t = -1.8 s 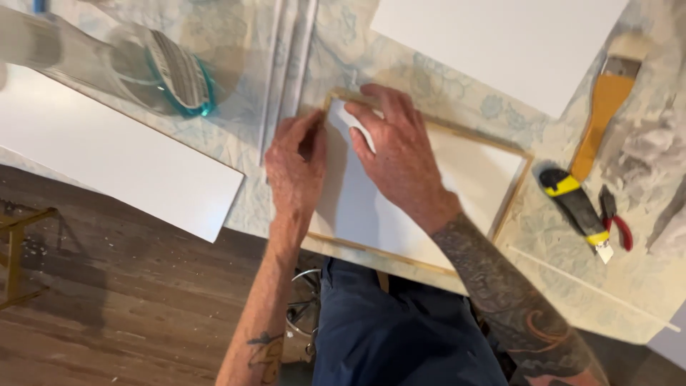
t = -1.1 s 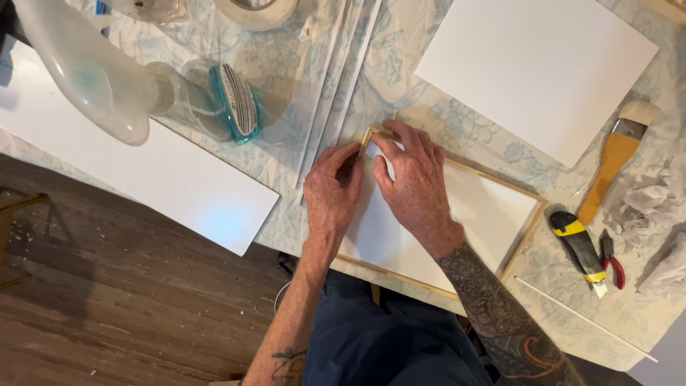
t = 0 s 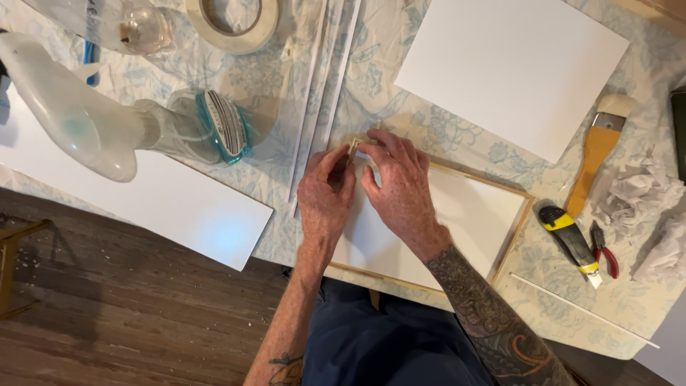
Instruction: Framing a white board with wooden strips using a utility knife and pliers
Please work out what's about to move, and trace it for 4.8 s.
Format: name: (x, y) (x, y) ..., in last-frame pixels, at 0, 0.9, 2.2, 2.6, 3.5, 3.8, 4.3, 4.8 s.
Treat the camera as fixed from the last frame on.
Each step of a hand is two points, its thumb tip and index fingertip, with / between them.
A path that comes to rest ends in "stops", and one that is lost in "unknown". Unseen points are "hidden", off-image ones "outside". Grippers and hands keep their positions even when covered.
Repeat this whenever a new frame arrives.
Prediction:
left hand: (352, 166)/(347, 146) (362, 154)/(358, 149) (357, 156)/(360, 148) (358, 161)/(349, 147) (351, 161)/(349, 148) (356, 161)/(357, 149) (358, 154)/(356, 151) (355, 153)/(353, 151)
right hand: (367, 169)/(361, 149) (370, 170)/(366, 151) (439, 179)/(434, 165) (372, 172)/(366, 154) (368, 170)/(365, 150) (368, 170)/(367, 151) (397, 172)/(392, 149) (525, 183)/(521, 167)

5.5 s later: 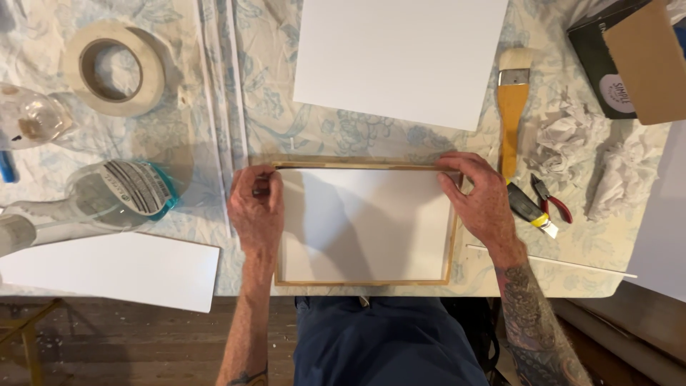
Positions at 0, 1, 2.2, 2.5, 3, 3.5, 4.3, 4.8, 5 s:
black and yellow utility knife: (525, 205) (525, 205) (525, 205) (525, 205) (517, 202) (557, 261) (422, 328) (379, 322) (370, 327)
left hand: (275, 174)/(273, 172) (273, 184)/(279, 174) (275, 192)/(280, 174) (273, 194)/(281, 172) (358, 290)/(351, 276) (366, 288)/(367, 287) (347, 287)/(331, 285) (316, 288)/(299, 290) (317, 288)/(308, 285)
right hand: (440, 174)/(437, 163) (429, 175)/(426, 165) (494, 224)/(493, 210) (484, 245)/(480, 228) (516, 217)/(527, 191) (545, 255)/(543, 244) (385, 320)/(387, 306) (350, 319)/(346, 305) (342, 322)/(337, 309)

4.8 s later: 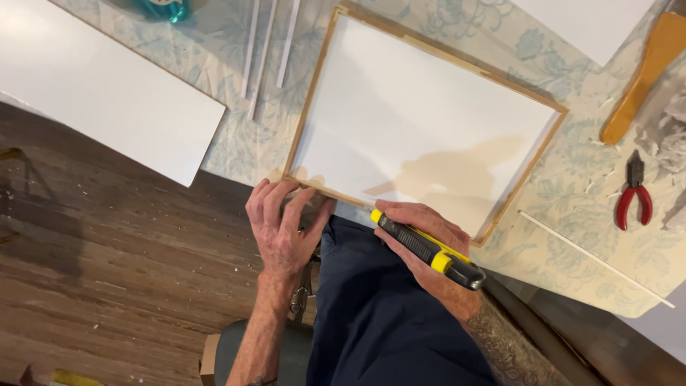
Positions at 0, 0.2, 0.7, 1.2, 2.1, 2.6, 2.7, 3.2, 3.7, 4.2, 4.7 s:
black and yellow utility knife: (424, 248) (406, 251) (398, 254) (394, 255) (397, 262) (395, 257) (394, 257) (395, 263) (398, 263) (515, 272) (602, 191)
left hand: (332, 198)/(313, 190) (332, 198)/(325, 188) (338, 192)/(338, 188) (339, 192)/(340, 190) (338, 190)/(337, 191) (338, 188)/(330, 197) (337, 189)/(331, 198) (331, 187)/(330, 198) (332, 189)/(330, 198) (332, 187)/(330, 202) (339, 184)/(341, 197)
right hand: (381, 235)/(385, 214) (369, 236)/(370, 216) (363, 237)/(369, 218) (366, 242)/(367, 219) (359, 234)/(365, 225) (363, 234)/(366, 220) (365, 238)/(365, 218) (365, 258)/(362, 224) (370, 261)/(365, 224) (461, 257)/(467, 234) (608, 218)/(619, 189)

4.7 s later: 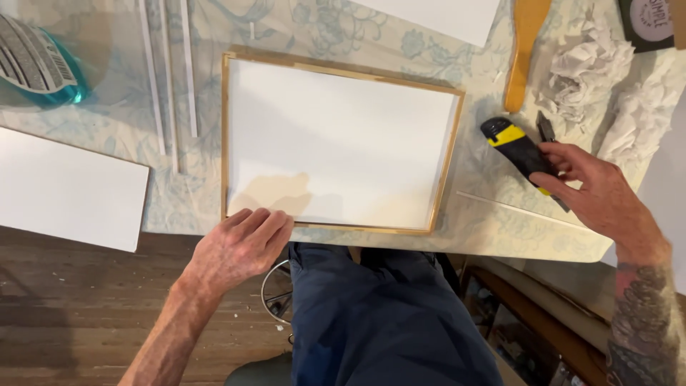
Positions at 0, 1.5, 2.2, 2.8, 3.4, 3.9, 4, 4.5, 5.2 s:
right hand: (536, 178)/(540, 148) (424, 233)/(420, 215) (422, 232)/(420, 218) (420, 236)/(429, 218) (419, 232)/(420, 216) (422, 230)/(421, 220) stops

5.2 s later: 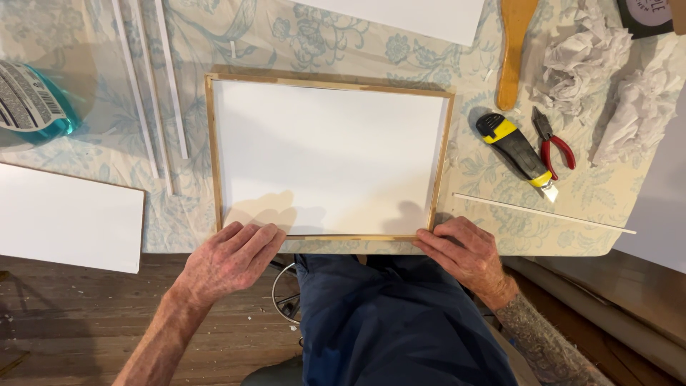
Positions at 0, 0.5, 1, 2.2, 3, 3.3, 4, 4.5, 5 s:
left hand: (266, 236)/(270, 242) (266, 236)/(271, 241) (266, 236)/(270, 241) (245, 235)/(246, 237) (243, 234)/(223, 240) (243, 233)/(224, 241) (267, 165)/(239, 131) (276, 138)/(242, 96) (272, 140)/(238, 94)

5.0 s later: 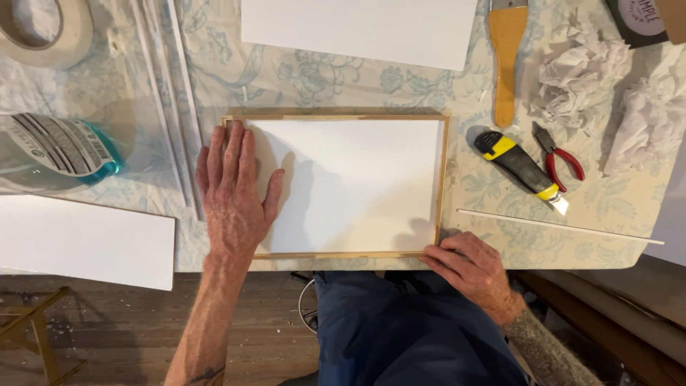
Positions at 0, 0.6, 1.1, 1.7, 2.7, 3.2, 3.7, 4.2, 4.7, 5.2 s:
left hand: (281, 169)/(250, 133) (244, 250)/(232, 225) (242, 252)/(234, 230) (230, 222)/(224, 206) (219, 130)/(223, 117) (223, 127)/(220, 114) (223, 128)/(219, 114) (225, 125)/(220, 113) stops
right hand: (424, 253)/(425, 248) (425, 256)/(422, 250) (424, 256)/(423, 247) (427, 254)/(423, 244) (425, 253)/(425, 243) (425, 246)/(424, 236) (423, 247)/(424, 237) (427, 239)/(436, 230) (421, 263)/(425, 242) (430, 135)/(428, 124)

